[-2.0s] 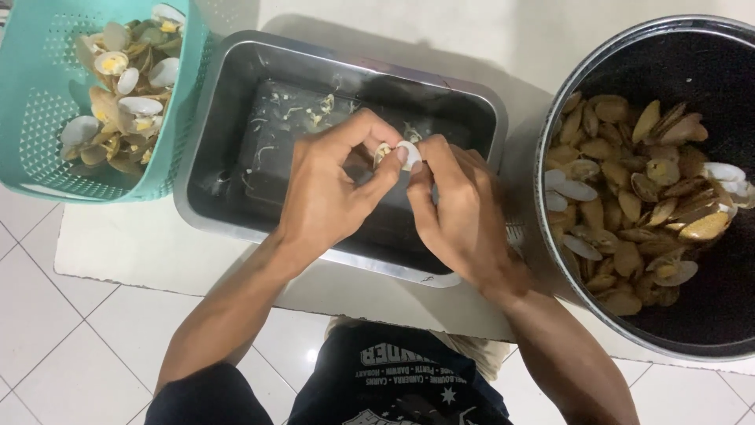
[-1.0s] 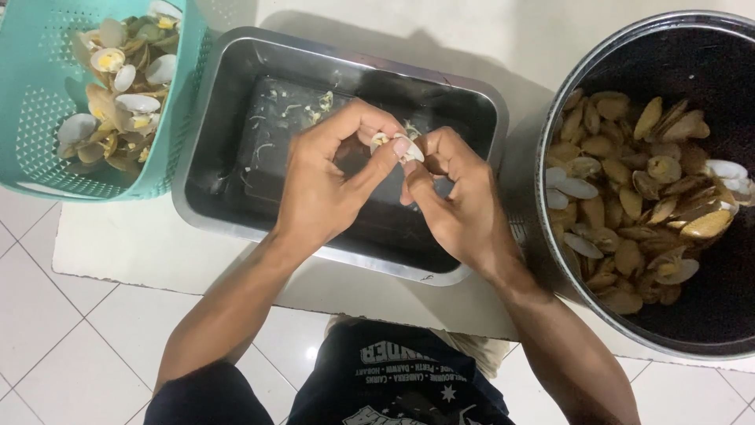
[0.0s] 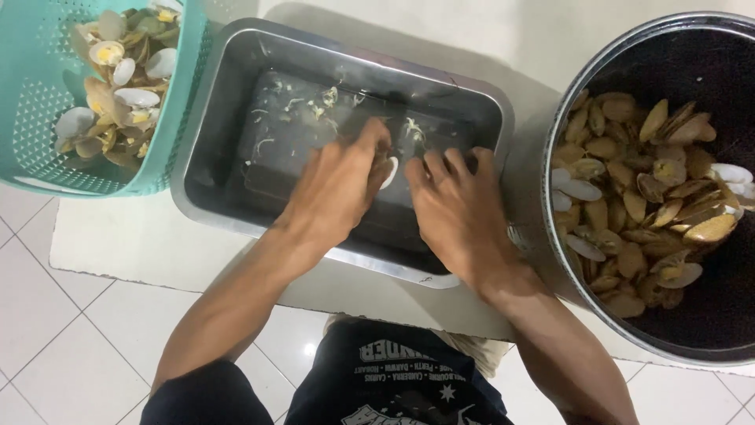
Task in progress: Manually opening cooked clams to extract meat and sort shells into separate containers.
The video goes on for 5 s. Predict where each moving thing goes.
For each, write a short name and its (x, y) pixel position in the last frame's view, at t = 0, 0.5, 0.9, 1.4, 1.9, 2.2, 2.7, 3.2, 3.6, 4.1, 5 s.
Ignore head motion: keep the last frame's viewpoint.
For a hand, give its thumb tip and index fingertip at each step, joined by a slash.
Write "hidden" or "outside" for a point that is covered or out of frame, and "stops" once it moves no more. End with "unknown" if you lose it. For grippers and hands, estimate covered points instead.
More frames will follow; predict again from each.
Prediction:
brown clam with white interior: (388, 171) (390, 192) (388, 135) (416, 155) (413, 153) (415, 156) (415, 157) (416, 160) (417, 161) stops
left hand: (384, 168)/(389, 147) (363, 190)/(386, 168) (385, 131)/(385, 118) (419, 168)/(410, 136) (411, 158)/(403, 149) (411, 163)/(407, 148) (412, 163)/(404, 147) (409, 169)/(405, 150) (409, 169)/(405, 152) stops
right hand: (427, 193)/(425, 185) (420, 195)/(423, 186) (421, 170)/(409, 148) (434, 150)/(435, 140) (436, 149)/(425, 143) (434, 152)/(422, 143) (437, 159)/(421, 141) (431, 164)/(420, 146) stops

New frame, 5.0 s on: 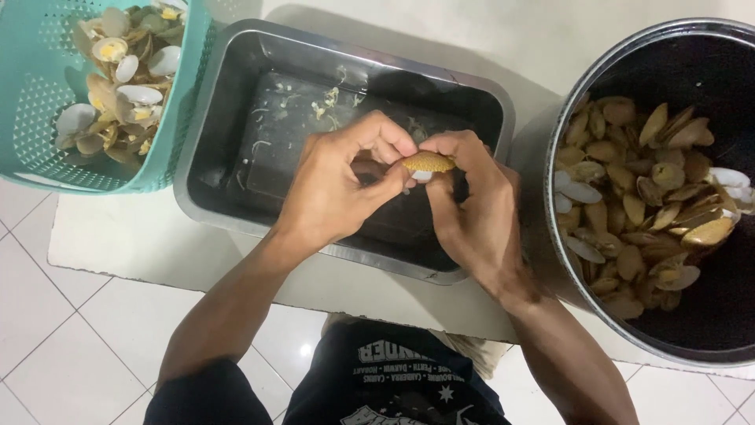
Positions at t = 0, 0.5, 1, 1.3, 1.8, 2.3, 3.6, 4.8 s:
brown clam with white interior: (426, 165) (426, 163) (426, 162) (425, 163) (425, 160) (414, 152) (383, 139) (401, 167)
left hand: (414, 167)/(411, 159) (407, 162)/(409, 153) (419, 160)/(416, 153) (417, 161)/(410, 158) (413, 156)/(410, 154) (401, 147)/(401, 145) (384, 134)/(382, 125) (409, 167)/(412, 157)
right hand: (439, 170)/(422, 153) (441, 169)/(420, 150) (434, 165)/(419, 151) (437, 171)/(418, 138) (429, 163)/(428, 134) (428, 157)/(435, 133) (384, 211)/(405, 216) (425, 151)/(429, 163)

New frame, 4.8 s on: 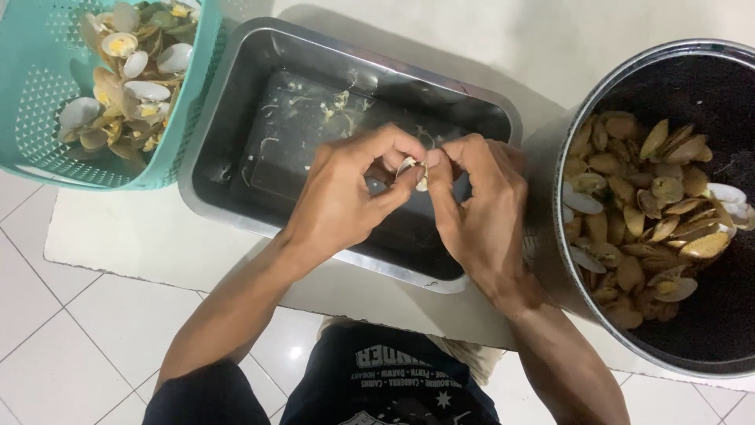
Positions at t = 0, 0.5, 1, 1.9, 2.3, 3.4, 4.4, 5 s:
brown clam with white interior: (413, 172) (412, 170) (409, 170) (416, 156) (416, 155) (412, 176) (416, 166) (419, 173)
left hand: (421, 173)/(425, 163) (420, 170)/(423, 159) (419, 172)/(423, 164) (418, 162)/(415, 149) (419, 159)/(412, 148) (418, 176)/(422, 165) (413, 165)/(415, 157) (401, 164)/(392, 126)
right hand: (438, 157)/(440, 169) (433, 160)/(441, 174) (436, 160)/(441, 170) (430, 164)/(431, 167) (428, 173)/(432, 167) (435, 158)/(445, 175) (445, 162)/(434, 162) (446, 159)/(440, 173)

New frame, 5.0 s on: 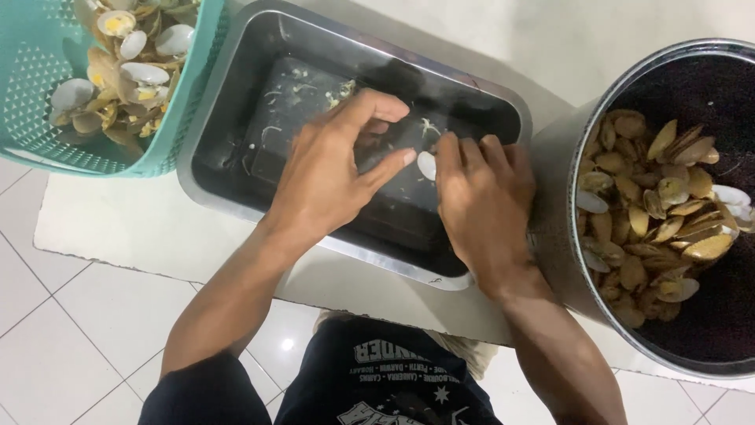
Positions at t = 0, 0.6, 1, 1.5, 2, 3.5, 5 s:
brown clam with white interior: (428, 165) (413, 171) (416, 178) (411, 202) (402, 183) (430, 158) (421, 162)
left hand: (412, 156)/(404, 116) (408, 146)/(408, 123) (403, 141)/(407, 124) (404, 145)/(407, 128) (396, 117)/(404, 112) (427, 142)/(425, 138) (423, 142)/(423, 150)
right hand: (456, 152)/(449, 166) (435, 163)/(436, 173) (457, 183)/(426, 174) (423, 203)/(416, 179) (411, 181)/(396, 177) (460, 139)/(459, 140) (440, 161)/(438, 160)

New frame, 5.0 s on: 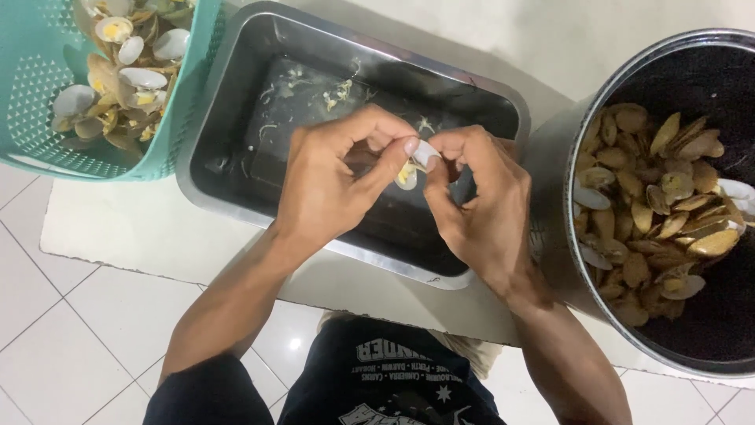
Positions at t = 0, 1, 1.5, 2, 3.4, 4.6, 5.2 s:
brown clam with white interior: (415, 163) (414, 161) (416, 163) (418, 166) (417, 164) (426, 149) (424, 155)
left hand: (415, 144)/(416, 151) (413, 141)/(414, 144) (413, 143)/(414, 150) (416, 146)/(417, 153) (416, 148)/(416, 142) (403, 174)/(392, 162) (394, 151)/(377, 145)
right hand: (435, 162)/(432, 161) (434, 157)/(429, 147) (437, 161)/(435, 157) (432, 161)/(433, 162) (439, 156)/(436, 148) (441, 149)/(436, 145) (418, 209)/(408, 210)

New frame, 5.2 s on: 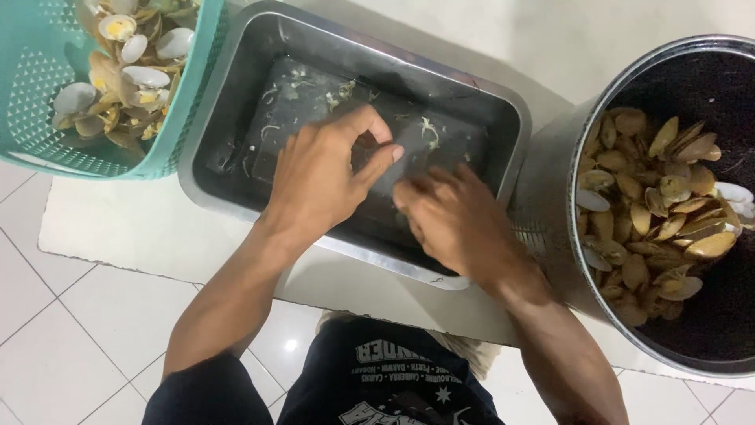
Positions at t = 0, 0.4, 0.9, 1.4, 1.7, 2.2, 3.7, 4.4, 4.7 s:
brown clam with white interior: (428, 155) (427, 158) (435, 154) (425, 159) (426, 157) (422, 168) (412, 165) stops
left hand: (398, 151)/(380, 145) (409, 136)/(404, 133) (420, 150)/(419, 148) (411, 146)/(414, 151) (409, 144)/(411, 150) (420, 147)/(421, 149) (414, 138)/(416, 150) (418, 143)/(418, 158) (416, 141)/(417, 151)
right hand: (420, 209)/(410, 210) (419, 158)/(431, 139) (431, 149)/(440, 124) (450, 149)/(439, 135) (452, 140)/(453, 120) (440, 144)/(436, 140) (430, 160)/(428, 157) (423, 154)/(435, 168) (435, 156)/(432, 160)

